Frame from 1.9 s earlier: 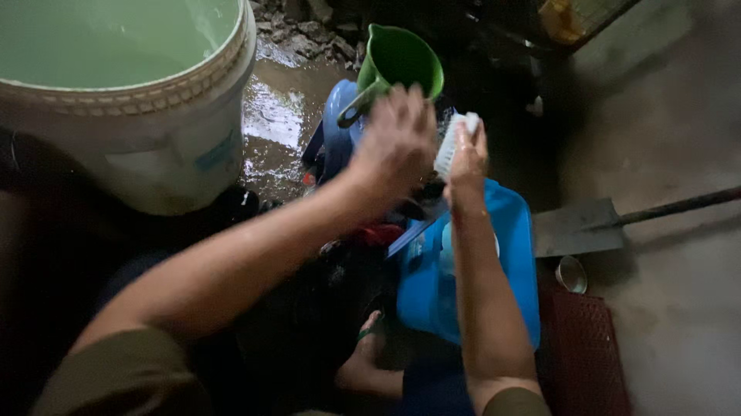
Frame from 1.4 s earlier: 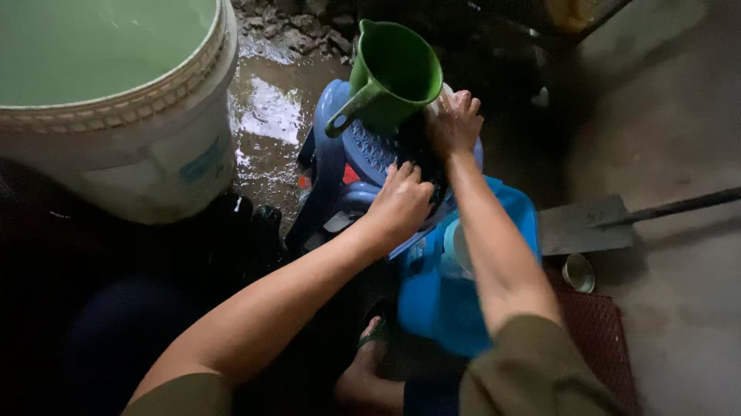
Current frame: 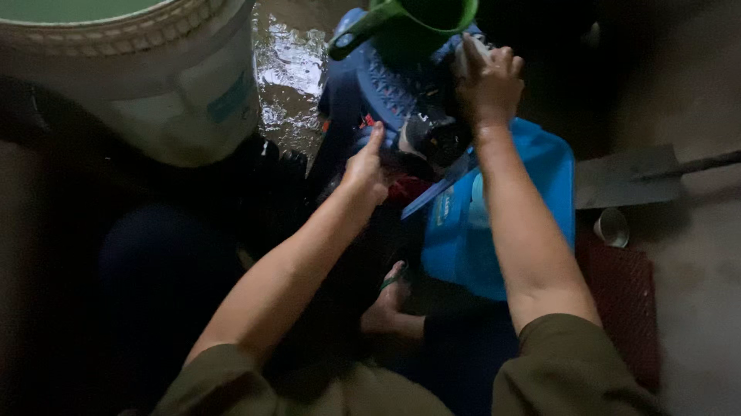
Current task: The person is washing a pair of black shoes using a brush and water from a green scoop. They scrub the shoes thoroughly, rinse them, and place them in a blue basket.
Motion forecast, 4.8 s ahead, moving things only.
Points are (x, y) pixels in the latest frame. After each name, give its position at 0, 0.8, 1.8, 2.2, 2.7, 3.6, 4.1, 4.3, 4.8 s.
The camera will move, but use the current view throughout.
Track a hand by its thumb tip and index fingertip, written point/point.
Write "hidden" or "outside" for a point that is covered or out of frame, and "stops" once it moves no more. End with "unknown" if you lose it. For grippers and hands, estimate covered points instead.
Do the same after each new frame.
white scrub brush: (472, 52) (442, 88) (457, 61) (474, 35) (481, 112) (425, 77) (452, 83) (461, 53) (476, 41)
black shoe: (438, 121) (429, 111) (440, 108) (443, 106) (448, 98) (433, 110) (445, 109) stops
left hand: (378, 126)/(394, 138) (426, 168)/(398, 102) (426, 165)/(412, 99) (430, 165)/(414, 97) (431, 138)/(417, 93) (432, 168)/(440, 127) (433, 171)/(436, 159) (429, 166)/(436, 149) (429, 167)/(438, 150)
right hand: (462, 61)/(465, 38) (437, 96)/(432, 76) (457, 73)/(456, 48) (461, 47)/(469, 23) (495, 103)/(512, 82) (438, 95)/(439, 65) (455, 99)/(443, 78) (457, 75)/(459, 53) (461, 57)/(474, 46)

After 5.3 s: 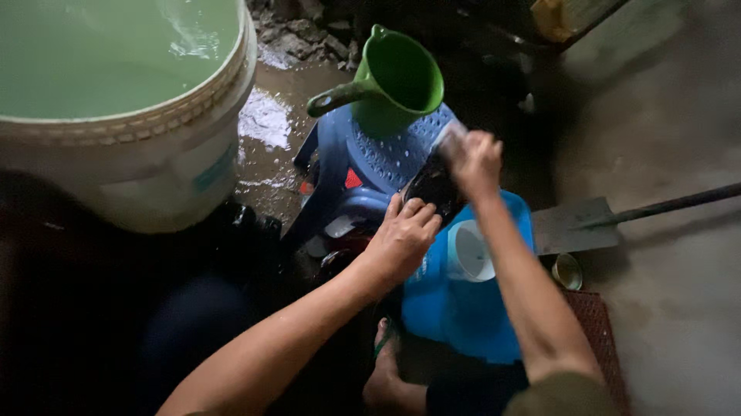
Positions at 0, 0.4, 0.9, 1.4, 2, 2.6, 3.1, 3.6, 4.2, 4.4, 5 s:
white scrub brush: (449, 140) (458, 138) (494, 201) (488, 111) (471, 137) (485, 106) (444, 115) (450, 90) hidden hidden hidden
black shoe: (435, 185) (440, 183) (458, 176) (425, 163) (430, 158) (446, 163) (443, 186) (441, 182) (425, 171) (434, 169) (437, 170)
left hand: (428, 237)/(434, 223) (431, 237)/(437, 212) (437, 181)/(425, 178) (385, 166)/(377, 160) (398, 166)/(396, 160) (425, 217)/(428, 184) (446, 244)/(457, 230) (443, 248)/(453, 227) (442, 236)/(449, 222) (442, 236)/(450, 217) (435, 231)/(446, 218)
right hand: (451, 151)/(455, 131) (454, 149)/(460, 131) (506, 192)/(518, 176) (467, 134)/(488, 111) (469, 155)/(490, 134) (472, 116)/(495, 94) (453, 81)/(440, 98) (450, 104)/(458, 91) (429, 76)/(424, 81) (446, 91)/(451, 75) (447, 188)/(446, 152)

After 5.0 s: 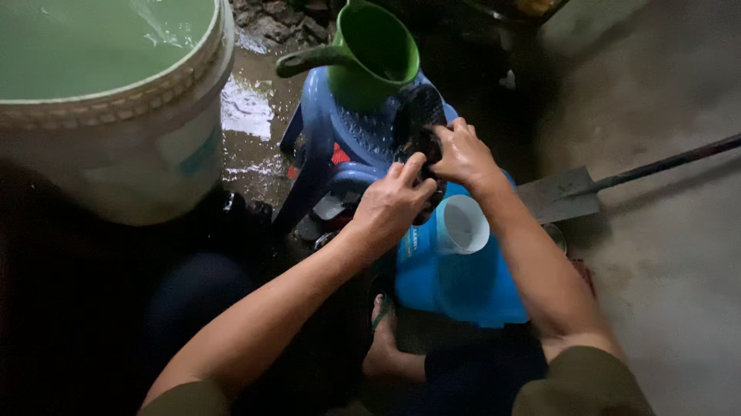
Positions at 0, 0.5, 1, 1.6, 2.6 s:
black shoe: (420, 144) (418, 141) (419, 136) (422, 141) (420, 118)
left hand: (421, 202)/(430, 188) (426, 203)/(431, 183) (425, 207)/(420, 196) (422, 200)/(421, 189) (408, 160)/(409, 150)
right hand: (431, 163)/(429, 127) (458, 143)/(453, 143) (422, 171)/(422, 158) (417, 163)/(421, 156) (419, 122)/(418, 124)

